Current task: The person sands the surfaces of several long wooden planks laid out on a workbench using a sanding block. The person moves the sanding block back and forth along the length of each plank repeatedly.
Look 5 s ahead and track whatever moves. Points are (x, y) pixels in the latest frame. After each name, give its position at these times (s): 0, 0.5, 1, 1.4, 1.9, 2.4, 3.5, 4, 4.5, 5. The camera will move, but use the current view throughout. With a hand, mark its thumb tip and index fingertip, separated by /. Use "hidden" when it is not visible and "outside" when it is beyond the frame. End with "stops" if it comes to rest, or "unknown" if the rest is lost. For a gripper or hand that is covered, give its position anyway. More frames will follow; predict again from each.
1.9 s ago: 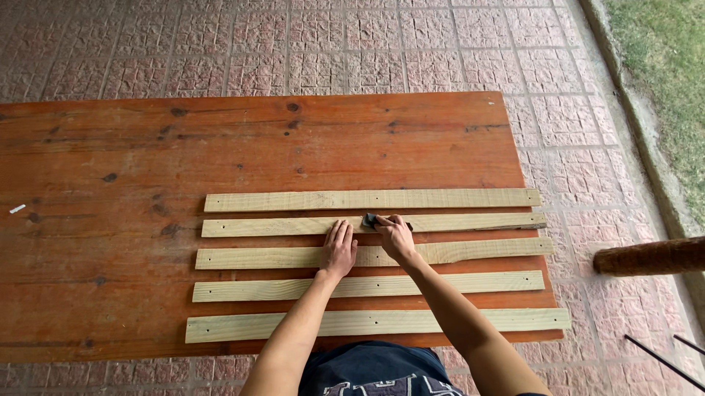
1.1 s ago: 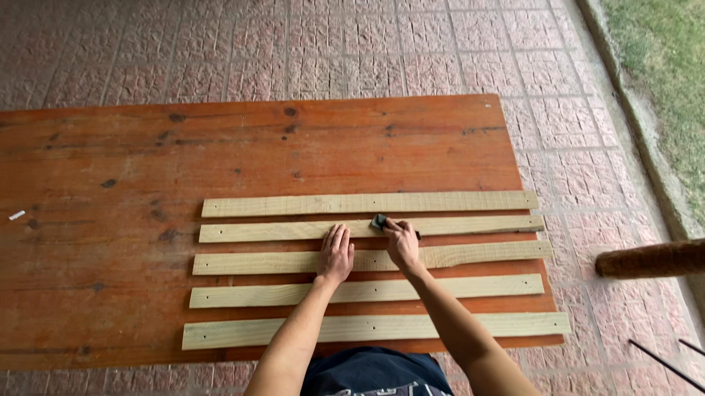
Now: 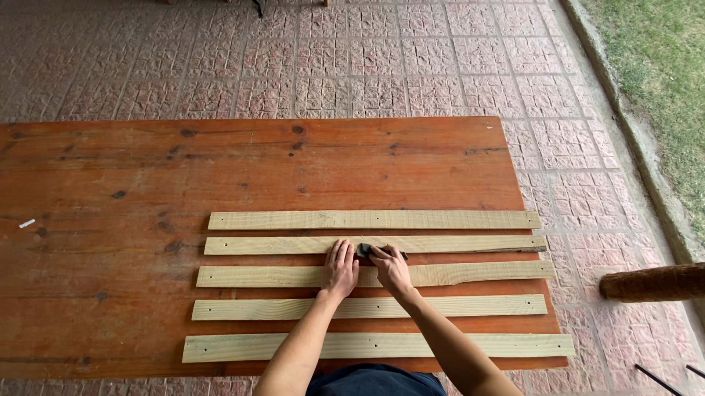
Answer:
dark sanding block: (370, 252) (380, 238) (392, 245) (383, 240) (397, 241) (396, 246) (404, 239) (417, 241) (416, 243) (411, 243)
left hand: (358, 260)/(353, 245) (362, 256)/(358, 243) (364, 254)/(362, 243) (364, 254)/(362, 242) (364, 255)/(363, 243) (367, 254)/(363, 240) (391, 253)/(381, 241) (405, 255)/(383, 239) (408, 258)/(384, 239) (408, 269)/(380, 238)
right hand: (378, 262)/(369, 256) (388, 253)/(378, 244) (401, 259)/(391, 251) (389, 254)/(379, 246) (405, 254)/(395, 247) (404, 259)/(394, 251) (410, 250)/(400, 244) (424, 252)/(413, 246) stops

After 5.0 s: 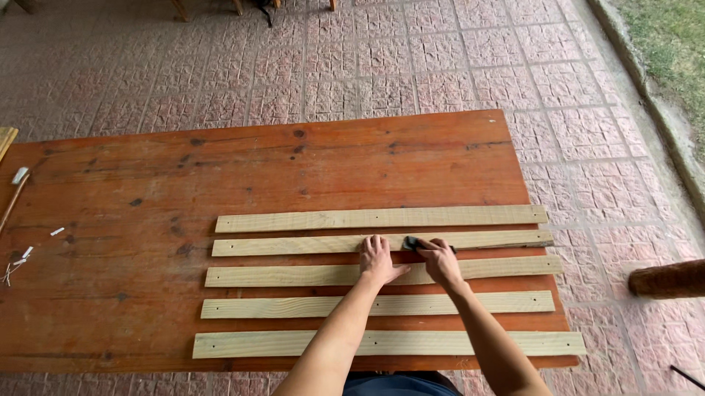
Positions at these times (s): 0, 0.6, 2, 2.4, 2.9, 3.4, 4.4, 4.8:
dark sanding block: (416, 244) (413, 244) (427, 244) (438, 239) (446, 245) (448, 246) stops
left hand: (412, 271)/(383, 240) (413, 275)/(384, 242) (437, 275)/(413, 246) (438, 275)/(414, 247) (449, 263)/(428, 241) (452, 264)/(432, 244) stops
right hand: (427, 257)/(415, 250) (421, 258)/(411, 251) (437, 256)/(426, 251) (448, 250)/(437, 246) (458, 258)/(446, 253) (456, 258)/(446, 254) (468, 257)/(456, 251) (462, 259)/(450, 252)

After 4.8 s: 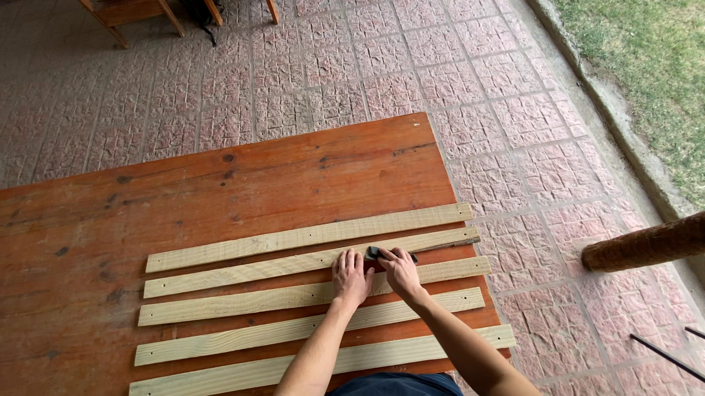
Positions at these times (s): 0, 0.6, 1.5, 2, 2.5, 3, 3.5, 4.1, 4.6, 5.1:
dark sanding block: (379, 254) (383, 248) (412, 244) (413, 247) (414, 242) (432, 237) (439, 241) (450, 235) (450, 237) (456, 236)
left hand: (374, 268)/(360, 255) (382, 263)/(362, 251) (405, 264)/(389, 243) (408, 265)/(390, 244) (408, 262)/(390, 243) (430, 265)/(411, 245) (428, 259)/(413, 245) (434, 258)/(422, 242) (438, 258)/(428, 238) (441, 256)/(429, 238)
right hand: (388, 266)/(377, 260) (390, 259)/(380, 255) (422, 256)/(410, 249) (423, 260)/(411, 254) (423, 255)/(411, 249) (442, 249)/(429, 243) (447, 254)/(436, 245) (459, 249)/(448, 241) (460, 252)/(448, 243) (465, 251)/(453, 240)

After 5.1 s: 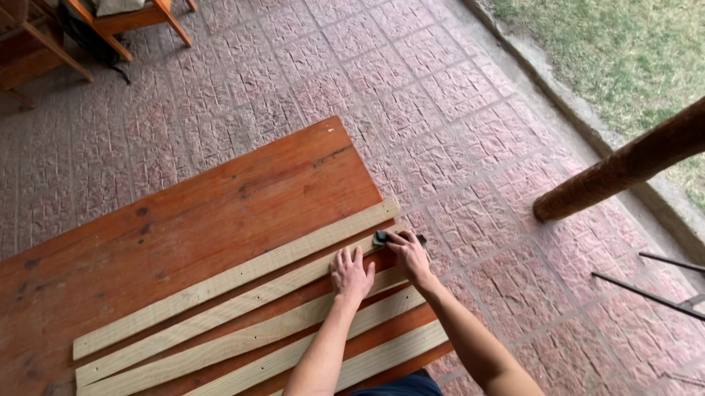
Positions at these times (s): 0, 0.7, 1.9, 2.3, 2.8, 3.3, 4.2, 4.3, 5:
dark sanding block: (387, 239) (398, 234) (382, 238) (374, 245) (356, 251) (274, 350) (183, 380) (176, 385) outside
left hand: (373, 265)/(359, 249) (382, 259)/(360, 249) (385, 262)/(360, 253) (357, 279)/(341, 258) (287, 347)/(269, 329) (244, 386)/(238, 386) outside/(145, 389) (141, 395)/(137, 385) (121, 392)/(119, 379)
right hand: (398, 252)/(385, 244) (411, 244)/(398, 238) (391, 250)/(380, 245) (385, 256)/(372, 253) (363, 263)/(358, 255) (280, 362)/(275, 353) (190, 393)/(186, 386) outside/(181, 389) outside

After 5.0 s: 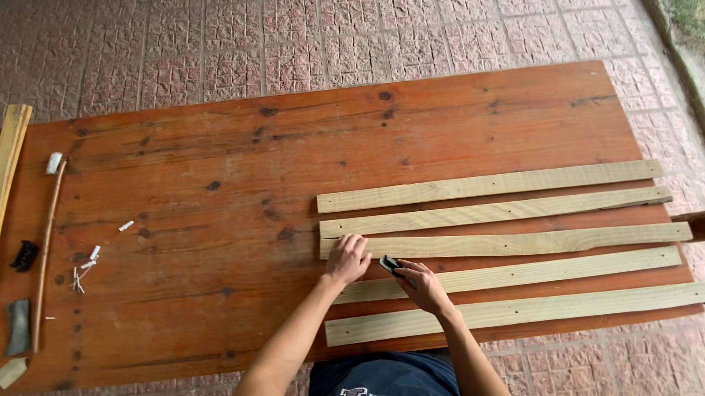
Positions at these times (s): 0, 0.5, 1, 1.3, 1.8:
dark sanding block: (392, 266) (350, 200) (329, 204) (330, 199) (341, 202)
left hand: (371, 254)/(368, 242) (340, 219)/(332, 205) (324, 216)/(314, 192) (322, 216)/(312, 190) (330, 219)/(326, 200)
right hand: (398, 279)/(393, 271) (355, 211)/(351, 205) (338, 215)/(331, 209) (338, 208)/(332, 204) (351, 215)/(343, 208)

